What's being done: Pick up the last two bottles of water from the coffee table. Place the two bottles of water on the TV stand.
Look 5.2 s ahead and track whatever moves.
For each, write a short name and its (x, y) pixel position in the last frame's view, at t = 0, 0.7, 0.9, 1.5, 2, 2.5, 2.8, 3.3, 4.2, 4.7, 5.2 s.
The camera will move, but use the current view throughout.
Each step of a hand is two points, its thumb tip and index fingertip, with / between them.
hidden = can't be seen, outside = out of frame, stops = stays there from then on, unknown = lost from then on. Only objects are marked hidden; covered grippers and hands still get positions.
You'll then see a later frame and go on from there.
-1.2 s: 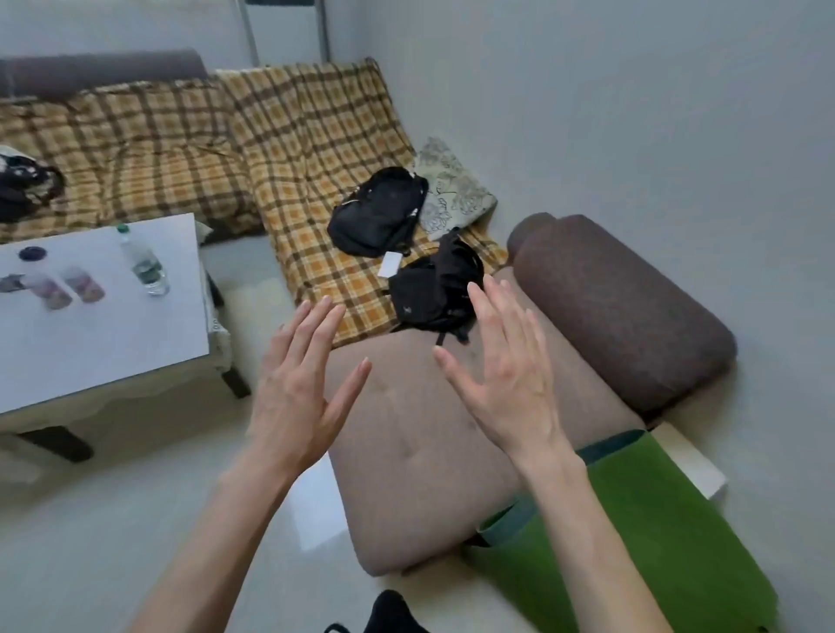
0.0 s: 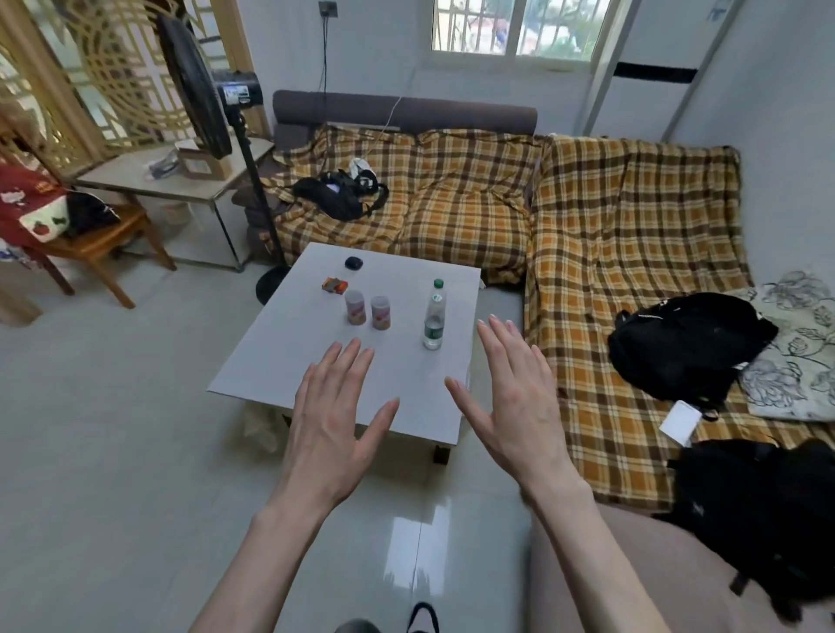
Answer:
water bottle with green cap: (437, 300) (437, 300) (437, 300) (437, 300) (437, 300) (438, 301) (431, 293) (441, 267) (538, 547) outside hidden
water bottle with white and green cap: (433, 328) (433, 328) (433, 328) (433, 328) (433, 328) (431, 327) (441, 325) (463, 310) outside outside hidden
left hand: (387, 399)/(364, 347) (351, 266)/(350, 238) (361, 254)/(363, 232) (410, 248)/(412, 231) (425, 270)/(436, 261) (432, 285)/(438, 285) (429, 277)/(433, 275) (444, 247)/(446, 240) (567, 555)/(576, 523) unknown
right hand: (456, 377)/(488, 326) (391, 266)/(423, 243) (395, 256)/(426, 236) (422, 251)/(446, 241) (429, 284)/(445, 276) (433, 300)/(439, 299) (444, 299)/(448, 297) (462, 270)/(472, 269) outside unknown

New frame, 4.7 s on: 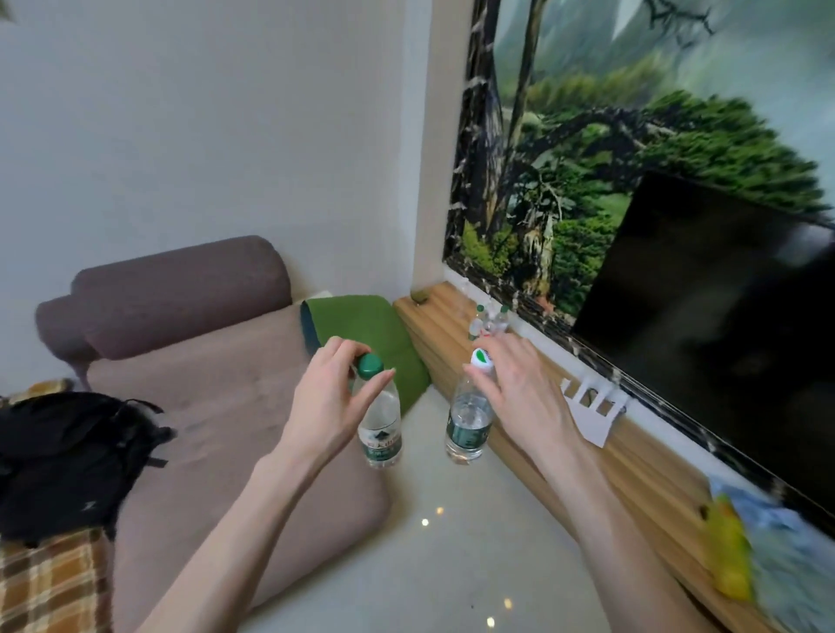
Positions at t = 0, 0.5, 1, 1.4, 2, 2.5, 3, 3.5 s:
water bottle with green cap: (378, 418) (412, 330) (434, 291) (464, 275) (485, 265) (474, 268) (467, 293) (467, 319)
water bottle with white and green cap: (470, 412) (482, 346) (480, 307) (501, 287) (511, 275) (498, 281) (486, 303) (479, 333)
left hand: (391, 373)/(368, 363) (423, 296)/(414, 289) (443, 262)/(442, 254) (475, 252)/(475, 245) (489, 247)/(491, 241) (477, 254)/(480, 248) (470, 283)/(472, 277) (468, 310)/(471, 305)
right hand: (470, 367)/(478, 352) (481, 301)/(487, 295) (482, 263)/(489, 258) (504, 249)/(509, 244) (515, 246)/(519, 242) (499, 255)/(503, 250) (486, 282)/(491, 281) (479, 316)/(483, 313)

